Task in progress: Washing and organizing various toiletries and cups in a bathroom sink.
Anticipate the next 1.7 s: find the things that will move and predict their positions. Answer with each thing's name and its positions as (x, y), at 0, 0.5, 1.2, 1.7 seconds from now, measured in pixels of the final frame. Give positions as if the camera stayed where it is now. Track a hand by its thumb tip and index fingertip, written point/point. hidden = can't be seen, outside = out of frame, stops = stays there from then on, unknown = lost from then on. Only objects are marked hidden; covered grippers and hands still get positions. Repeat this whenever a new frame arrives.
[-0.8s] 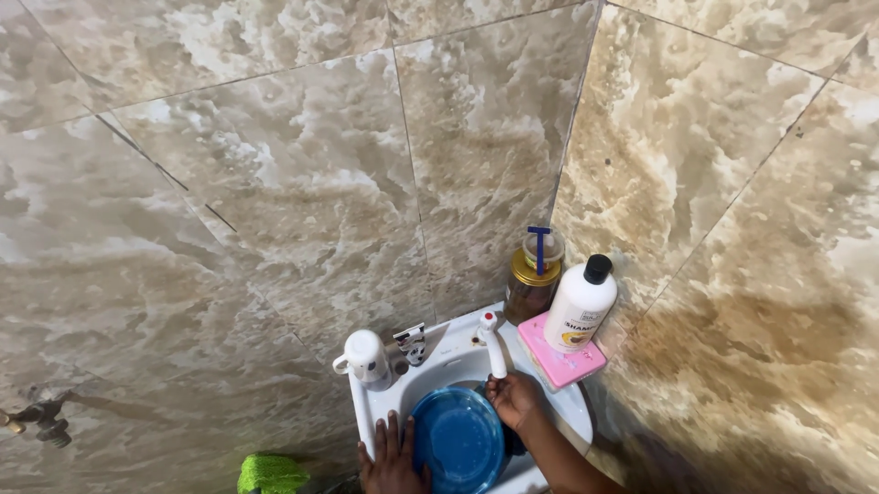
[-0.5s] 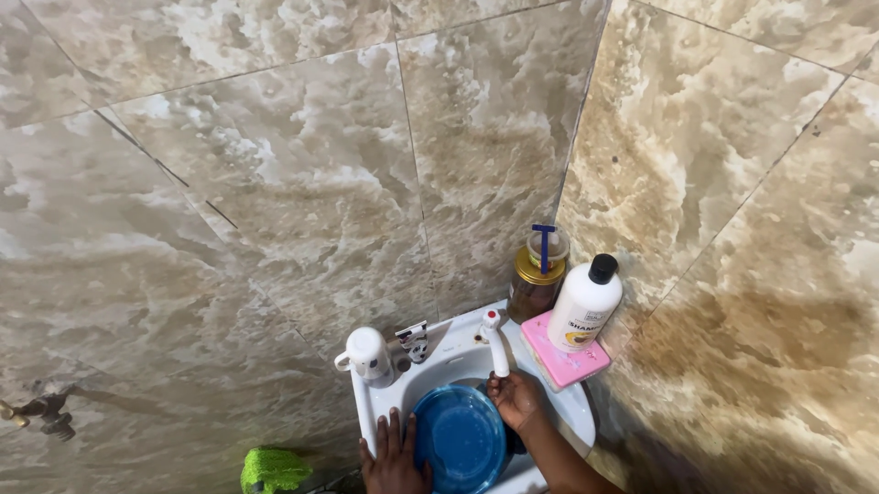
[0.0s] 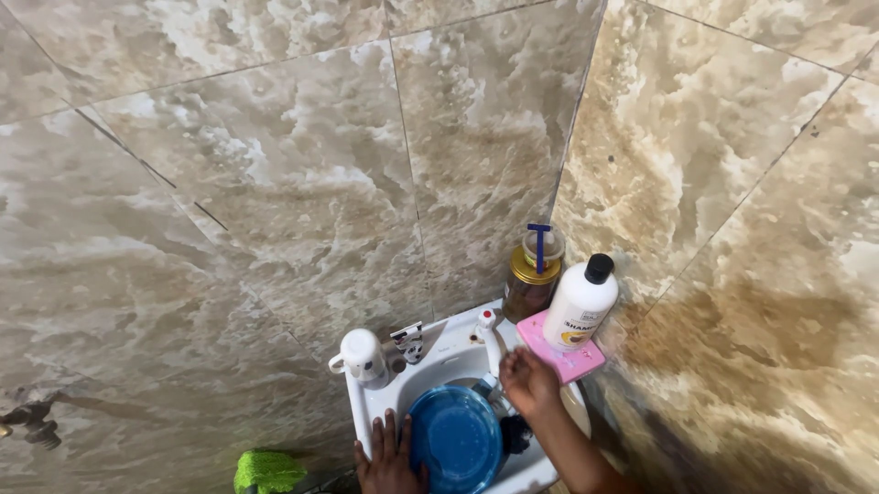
right hand: (523, 348)/(518, 350) (462, 299)/(453, 299) (509, 360)/(509, 360) (504, 368)/(495, 367)

